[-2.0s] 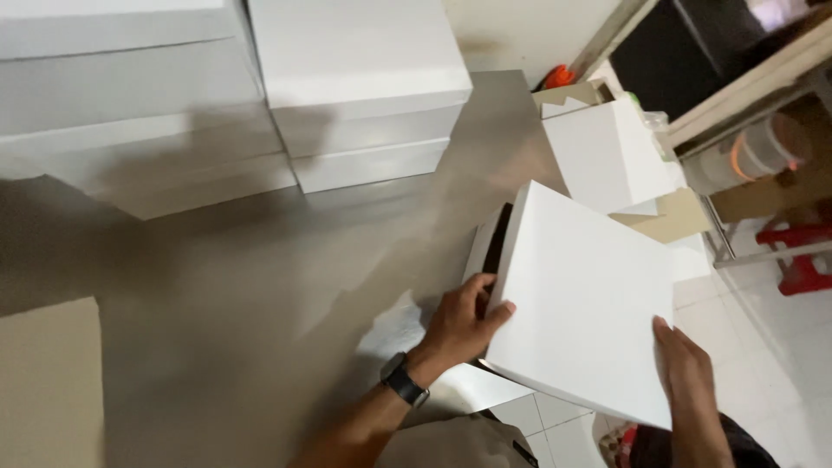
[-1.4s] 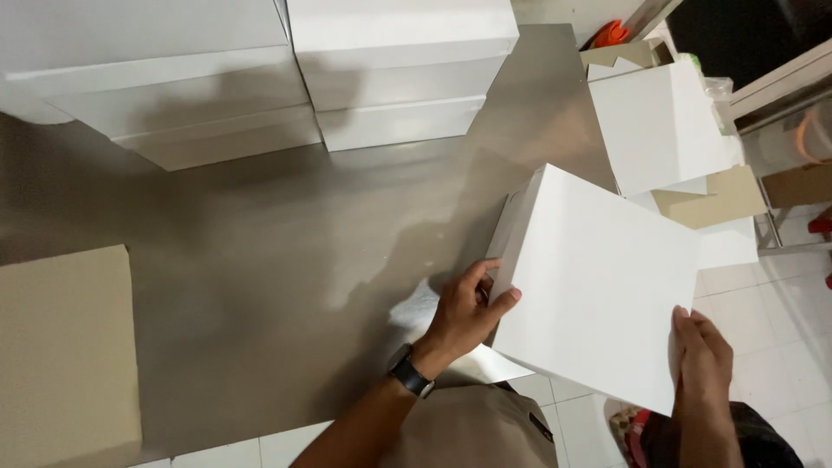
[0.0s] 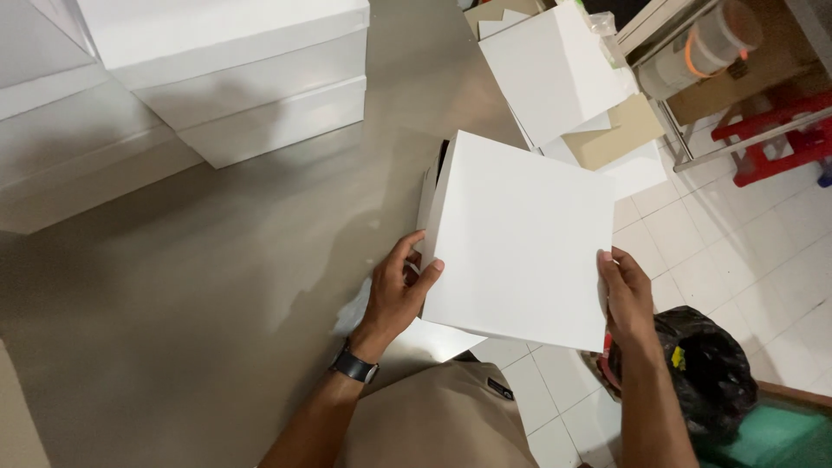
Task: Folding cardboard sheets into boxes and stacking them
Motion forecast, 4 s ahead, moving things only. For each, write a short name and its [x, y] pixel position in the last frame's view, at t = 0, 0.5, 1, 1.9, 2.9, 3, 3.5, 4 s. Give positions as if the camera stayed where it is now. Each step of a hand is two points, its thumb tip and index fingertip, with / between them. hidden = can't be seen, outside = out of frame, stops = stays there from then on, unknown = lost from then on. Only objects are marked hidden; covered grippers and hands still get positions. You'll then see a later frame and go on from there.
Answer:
white cardboard box with lid: [517, 242] [511, 235] [501, 239] [488, 227] [468, 269] [458, 269] [443, 251] [446, 239]
left hand: [437, 264]/[422, 236] [430, 267]/[414, 239] [415, 252]/[412, 249] [404, 164]/[396, 145] [383, 237]/[379, 217] [376, 239]/[372, 220] [336, 234]/[347, 214] [338, 241]/[344, 216]
right hand: [602, 251]/[592, 249] [594, 240]/[587, 235] [588, 236]/[577, 233] [576, 220]/[564, 229] [511, 174]/[540, 199] [502, 162]/[525, 185] [489, 142]/[491, 160] [499, 129]/[499, 144]

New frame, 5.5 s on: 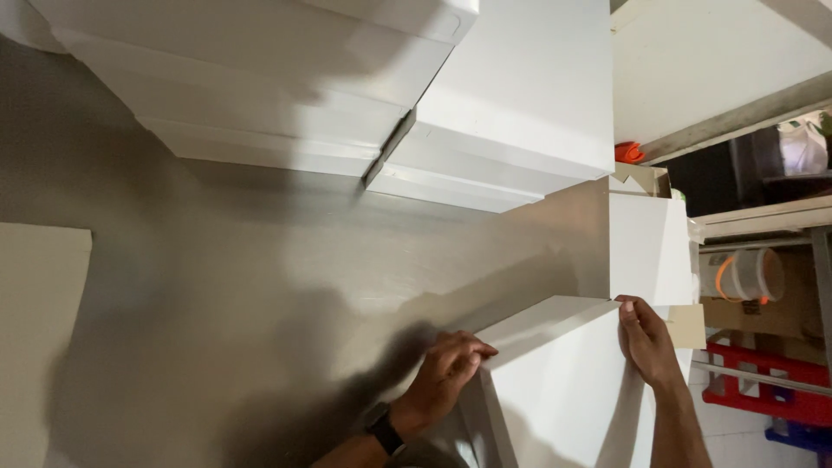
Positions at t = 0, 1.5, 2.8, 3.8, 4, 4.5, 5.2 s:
white cardboard box with lid: [562, 394] [568, 422] [525, 381] [535, 389] [521, 386] [509, 386] [753, 132]
left hand: [479, 355]/[495, 355] [571, 425]/[588, 362] [465, 408]/[442, 352] [447, 427]/[429, 383] [449, 403]/[426, 337] [420, 406]/[412, 353] [667, 140]/[591, 40]
right hand: [627, 304]/[611, 307] [610, 431]/[646, 408] [602, 444]/[610, 400] [587, 442]/[602, 404] [585, 445]/[597, 402] [581, 419]/[570, 384] outside

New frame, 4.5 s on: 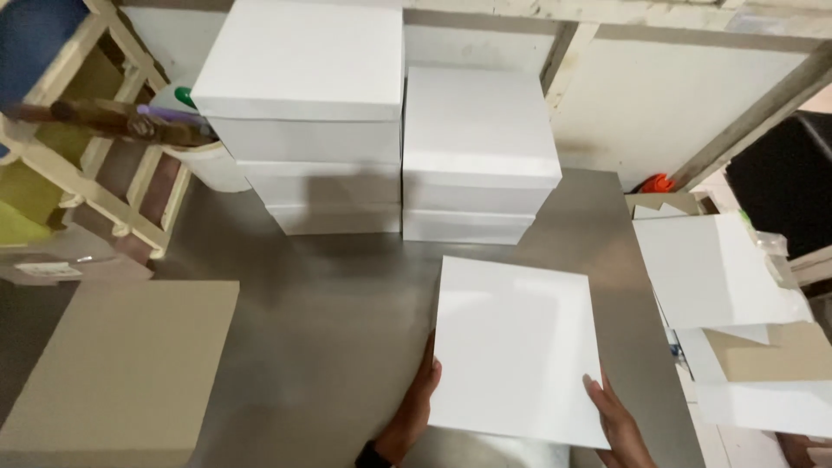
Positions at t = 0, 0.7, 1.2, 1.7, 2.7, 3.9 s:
white cardboard box with lid: [515, 351] [582, 111] [530, 104] [515, 103] [501, 97] [501, 95]
left hand: [436, 359]/[432, 328] [460, 115]/[440, 92] [462, 83]/[459, 64] [437, 196]/[407, 174] [444, 202]/[409, 174] [433, 238]/[408, 210]
right hand: [589, 377]/[592, 364] [728, 138]/[702, 97] [658, 112]/[629, 99] [576, 174]/[594, 157] [555, 161]/[570, 176] [539, 207]/[541, 205]

